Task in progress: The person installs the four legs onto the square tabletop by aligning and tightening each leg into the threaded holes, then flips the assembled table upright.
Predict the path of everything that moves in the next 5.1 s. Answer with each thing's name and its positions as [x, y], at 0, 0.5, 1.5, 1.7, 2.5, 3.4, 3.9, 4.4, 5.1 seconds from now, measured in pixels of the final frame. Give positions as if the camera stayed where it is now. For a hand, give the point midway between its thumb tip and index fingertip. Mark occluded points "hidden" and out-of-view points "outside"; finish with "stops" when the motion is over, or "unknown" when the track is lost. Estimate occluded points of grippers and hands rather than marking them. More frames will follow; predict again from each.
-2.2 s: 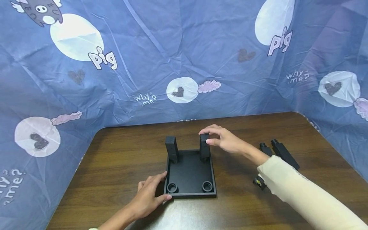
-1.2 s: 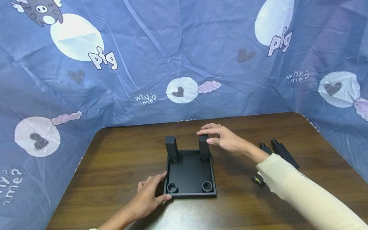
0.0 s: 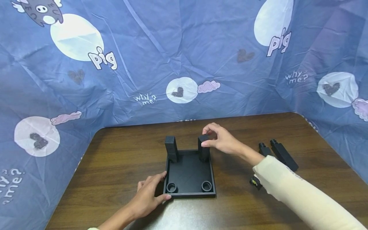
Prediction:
right hand: [200, 139] [199, 135] [199, 137] [200, 135] [215, 139] [237, 147] [244, 152] [251, 152] [256, 157]

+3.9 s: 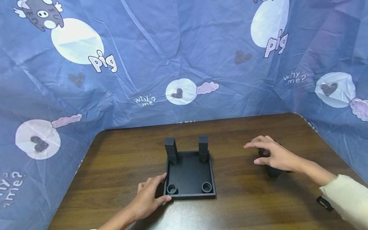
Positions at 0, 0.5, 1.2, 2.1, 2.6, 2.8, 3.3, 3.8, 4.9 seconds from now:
black table leg: [270, 163] [270, 163] [270, 163] [270, 163] [267, 160] [267, 160] [267, 160] [266, 159] [256, 152]
right hand: [244, 153] [251, 153] [256, 157] [267, 164] [268, 168] [268, 169] [268, 168] [267, 166] [254, 147]

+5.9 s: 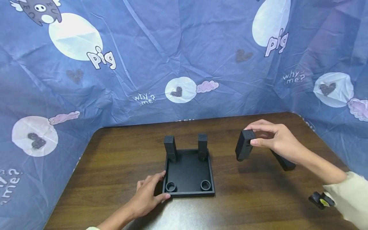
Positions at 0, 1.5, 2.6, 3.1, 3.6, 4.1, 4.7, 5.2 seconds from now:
black table leg: [244, 145] [211, 168] [207, 176] stops
right hand: [242, 135] [208, 158] [203, 168] [204, 170] [201, 165] [204, 167] [202, 166] [201, 165]

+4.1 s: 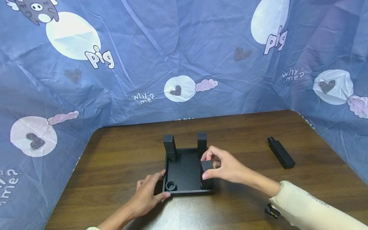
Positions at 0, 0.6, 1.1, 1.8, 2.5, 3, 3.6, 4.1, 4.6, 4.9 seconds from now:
right hand: [203, 166] [202, 165] [200, 164] [199, 164] [199, 166] [200, 168] [199, 166] [201, 168] [201, 167] [209, 160]

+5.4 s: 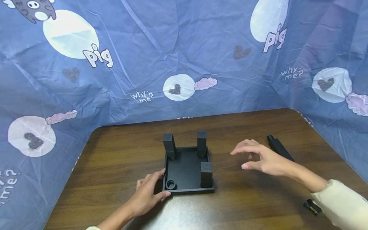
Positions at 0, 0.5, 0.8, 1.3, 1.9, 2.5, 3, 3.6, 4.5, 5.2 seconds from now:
black table leg: [281, 149] [281, 149] [281, 149] [281, 149] [281, 149] [281, 149] [280, 150] [280, 150] [266, 138] [249, 137]
right hand: [232, 157] [252, 151] [263, 150] [273, 151] [284, 150] [282, 156] [283, 158] [278, 158] [265, 130] [246, 128]

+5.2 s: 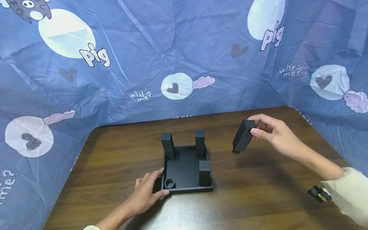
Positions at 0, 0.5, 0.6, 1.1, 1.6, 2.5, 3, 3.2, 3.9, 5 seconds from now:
black table leg: [244, 136] [228, 135] [224, 135] [208, 141] [187, 151] [168, 172] [165, 174] stops
right hand: [244, 126] [227, 126] [224, 127] [207, 132] [185, 143] [165, 163] [161, 166] stops

